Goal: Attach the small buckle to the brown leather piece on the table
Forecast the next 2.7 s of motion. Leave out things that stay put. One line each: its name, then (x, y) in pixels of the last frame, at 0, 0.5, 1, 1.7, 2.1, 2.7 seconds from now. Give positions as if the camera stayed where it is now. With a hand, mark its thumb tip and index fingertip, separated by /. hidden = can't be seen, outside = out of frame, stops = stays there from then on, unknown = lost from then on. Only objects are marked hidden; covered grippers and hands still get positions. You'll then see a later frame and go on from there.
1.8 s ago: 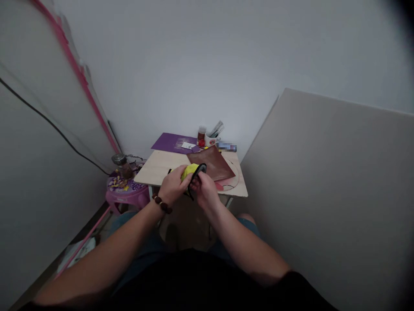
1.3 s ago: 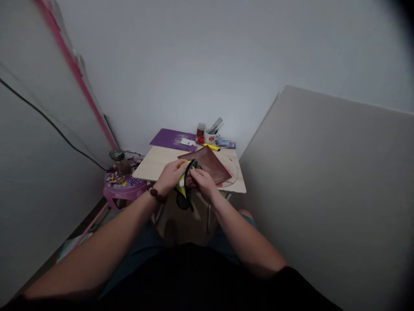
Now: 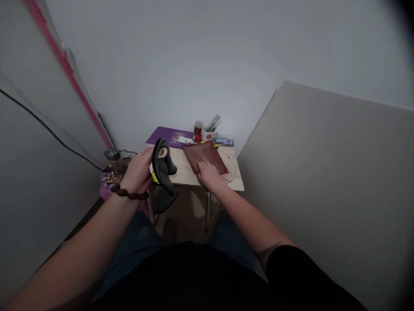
yellow and gray cloth: hidden (181, 190) (188, 178) (190, 183) (187, 186) (190, 181)
right hand: (197, 174)/(197, 166) (186, 172)/(190, 183) (190, 163)/(195, 175) (197, 164)/(199, 177) (201, 162)/(200, 177) (206, 167)/(202, 180)

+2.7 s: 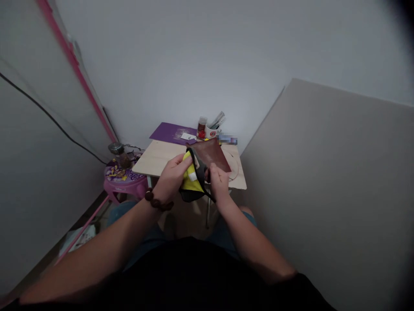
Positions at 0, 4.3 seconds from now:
yellow and gray cloth: (193, 177) (214, 174)
left hand: (199, 159)/(199, 161) (215, 190)/(218, 186)

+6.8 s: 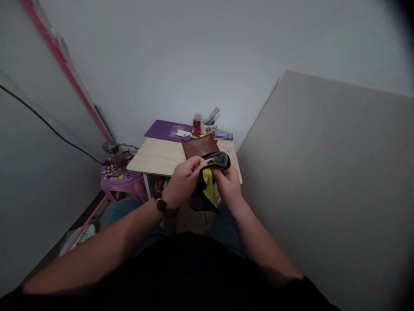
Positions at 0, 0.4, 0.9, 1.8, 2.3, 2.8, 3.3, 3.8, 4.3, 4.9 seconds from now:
yellow and gray cloth: (208, 181) (212, 183) (214, 177) (212, 182) (206, 192) (203, 192) (203, 189) (203, 189) (203, 190) (211, 173)
small beige buckle: (208, 162) (207, 168) (209, 164) (208, 165) (206, 165) (206, 160) (206, 161) (207, 163) (207, 162) (201, 157)
left hand: (208, 163)/(206, 173) (209, 171)/(212, 174) (211, 165)/(207, 173) (208, 163)/(209, 158) (213, 170)/(215, 160) (213, 164)/(213, 154) (211, 160)/(212, 155) (210, 161)/(212, 157) (210, 161)/(212, 157) (204, 156)/(205, 161)

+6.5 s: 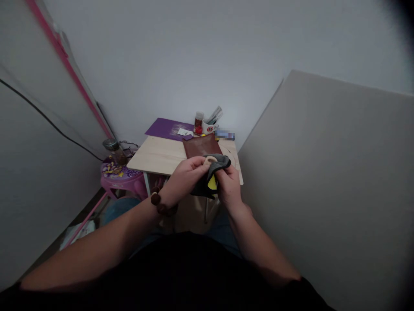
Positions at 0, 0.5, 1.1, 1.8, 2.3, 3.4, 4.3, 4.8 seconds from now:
yellow and gray cloth: (212, 175) (200, 174) (173, 154) (170, 151) stops
small beige buckle: (210, 161) (180, 177) (172, 177) (218, 167) (236, 165) (225, 162) stops
brown leather piece: (203, 148) (203, 148) (203, 148) (206, 149) (208, 152) (206, 156) stops
left hand: (214, 164)/(215, 170) (185, 177)/(184, 182) (175, 177)/(175, 184) (202, 173)/(201, 172) (195, 165)/(197, 167) (177, 160)/(175, 153) stops
right hand: (211, 165)/(208, 161) (206, 154)/(204, 156) (177, 150)/(177, 151) (220, 163)/(218, 168) (238, 164)/(238, 167) (229, 159)/(228, 163) stops

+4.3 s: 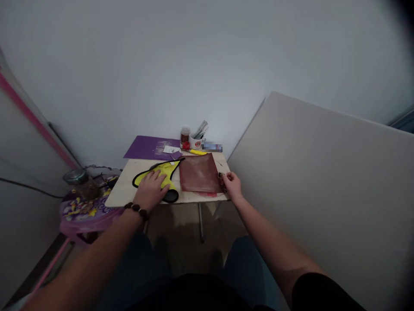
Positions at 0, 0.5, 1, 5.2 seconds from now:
yellow and gray cloth: (160, 176) (159, 176) (153, 175) (149, 174)

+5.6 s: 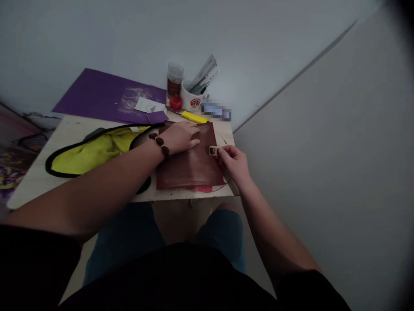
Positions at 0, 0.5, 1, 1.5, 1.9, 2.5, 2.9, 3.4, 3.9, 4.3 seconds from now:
small beige buckle: (214, 151) (204, 162) (207, 160) (208, 157) (207, 147) (205, 146) (204, 160) (209, 162) (204, 162) (204, 140)
right hand: (218, 150)/(218, 155) (203, 167)/(203, 161) (204, 165)/(204, 156) (206, 160)/(205, 153) (203, 151)/(210, 149) (204, 148)/(205, 147) (204, 162)/(204, 159) (208, 164)/(209, 161) (205, 166)/(204, 161) (203, 144)/(204, 142)

